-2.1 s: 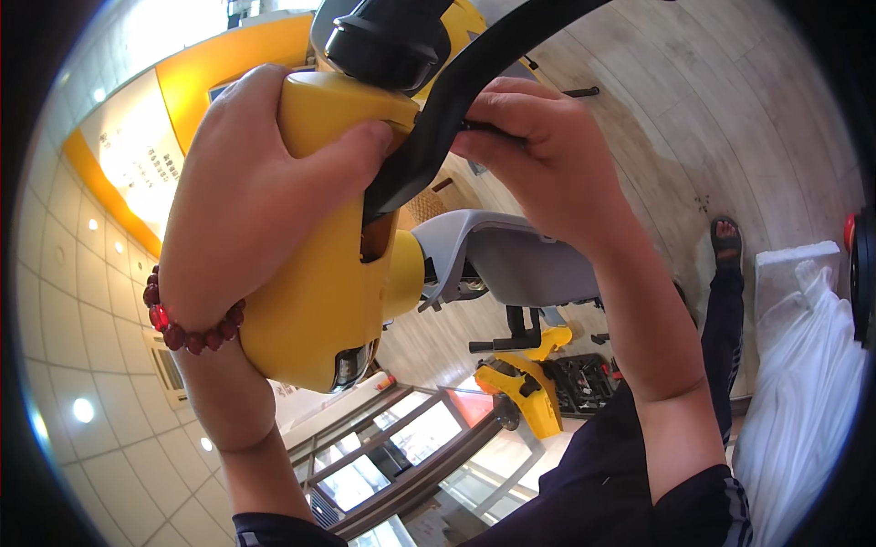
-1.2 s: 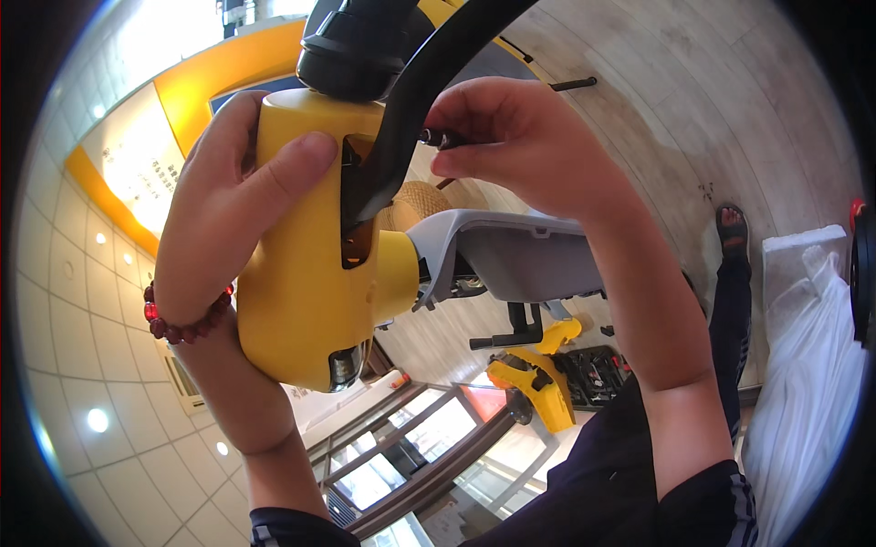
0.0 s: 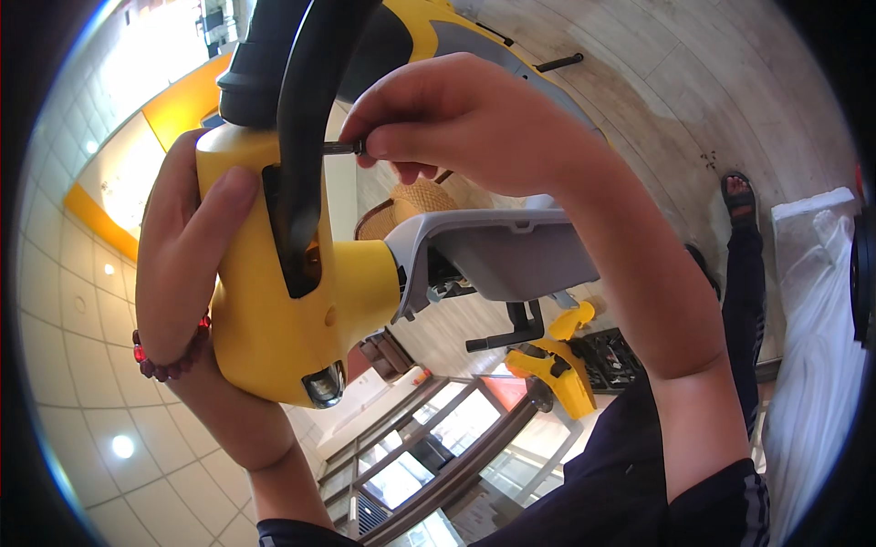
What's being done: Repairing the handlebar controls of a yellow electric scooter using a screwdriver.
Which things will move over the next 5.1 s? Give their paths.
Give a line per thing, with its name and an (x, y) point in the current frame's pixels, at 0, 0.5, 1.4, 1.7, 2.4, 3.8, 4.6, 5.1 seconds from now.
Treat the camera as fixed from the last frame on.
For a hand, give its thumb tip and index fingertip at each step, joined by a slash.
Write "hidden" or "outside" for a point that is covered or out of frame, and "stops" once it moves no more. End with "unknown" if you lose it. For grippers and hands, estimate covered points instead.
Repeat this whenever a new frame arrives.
black screwdriver handle: (364, 146) (376, 149) (564, 202) (604, 309) (474, 542) outside outside (402, 540)
metal screwdriver bit: (335, 148) (398, 145) (510, 151) (576, 241) (423, 501) (350, 524) (354, 526) (367, 533)
yellow scooter handlebar: (274, 301) (288, 309) (295, 305) (313, 301) (305, 314) stops
left hand: (244, 165)/(260, 140) (263, 168)/(263, 142) (253, 149)/(268, 135) (194, 213)/(202, 185) (429, 502)/(418, 499) (351, 534)/(362, 537) (386, 504)/(393, 514) (425, 543)/(411, 530)
right hand: (373, 158)/(355, 147) (389, 161)/(357, 146) (550, 193)/(525, 175) (592, 284)/(568, 256) (448, 528)/(437, 504) outside/(386, 537) outside/(389, 542) outside/(377, 530)

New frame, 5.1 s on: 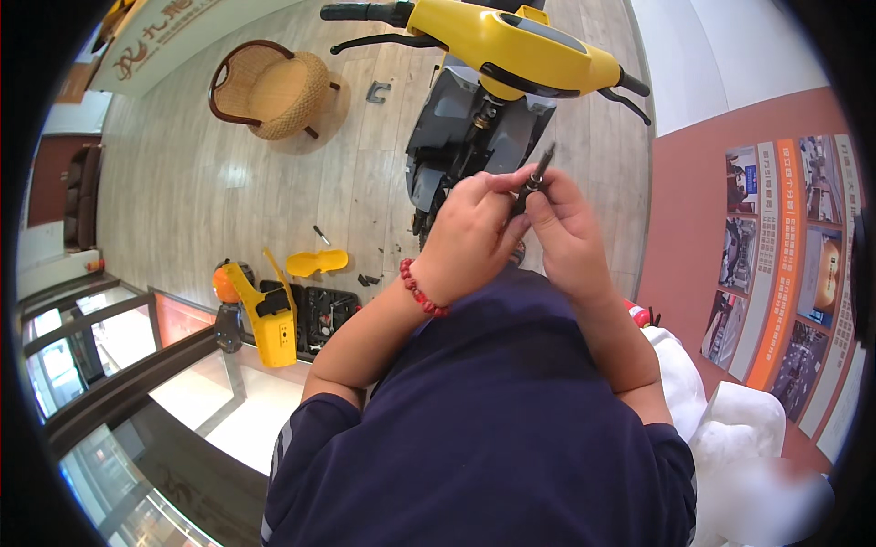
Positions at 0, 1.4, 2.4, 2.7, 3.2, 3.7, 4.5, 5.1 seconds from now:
black screwdriver handle: (523, 200) (548, 227) (553, 233) (543, 232) (553, 218) (553, 207) (554, 205) (501, 196)
metal screwdriver bit: (545, 160) (622, 181) (607, 198) (592, 195) (614, 185) (616, 167) (599, 169) (478, 115)
left hand: (524, 218)/(518, 198) (555, 246)/(535, 245) (560, 254)/(537, 252) (549, 254)/(530, 259) (559, 237)/(539, 236) (559, 226)/(533, 229) (564, 223)/(534, 226) (495, 161)/(514, 183)
right hand: (535, 191)/(517, 172) (637, 179)/(611, 157) (597, 202)/(587, 196) (583, 204)/(571, 200) (604, 185)/(583, 191) (607, 160)/(588, 166) (598, 160)/(582, 182) (523, 204)/(513, 178)

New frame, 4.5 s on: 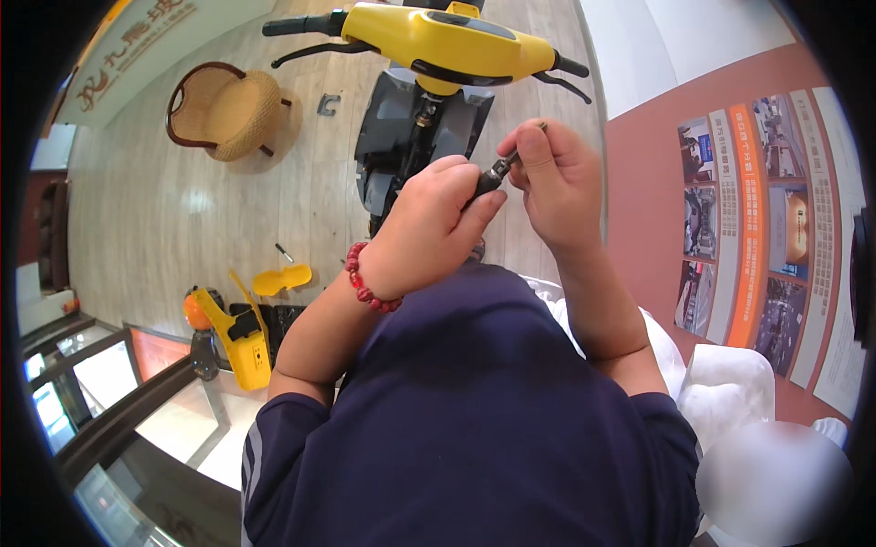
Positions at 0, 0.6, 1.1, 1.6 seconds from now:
black screwdriver handle: (485, 186) (434, 186) (504, 175) (507, 216)
metal screwdriver bit: (523, 145) (406, 112) (484, 109) (453, 162)
left hand: (496, 203)/(467, 209) (425, 153)/(446, 172) (423, 156)/(444, 141) (390, 123)/(399, 117)
right hand: (520, 136)/(509, 160) (459, 192)/(447, 169) (499, 192)/(494, 179) (509, 234)/(510, 223)

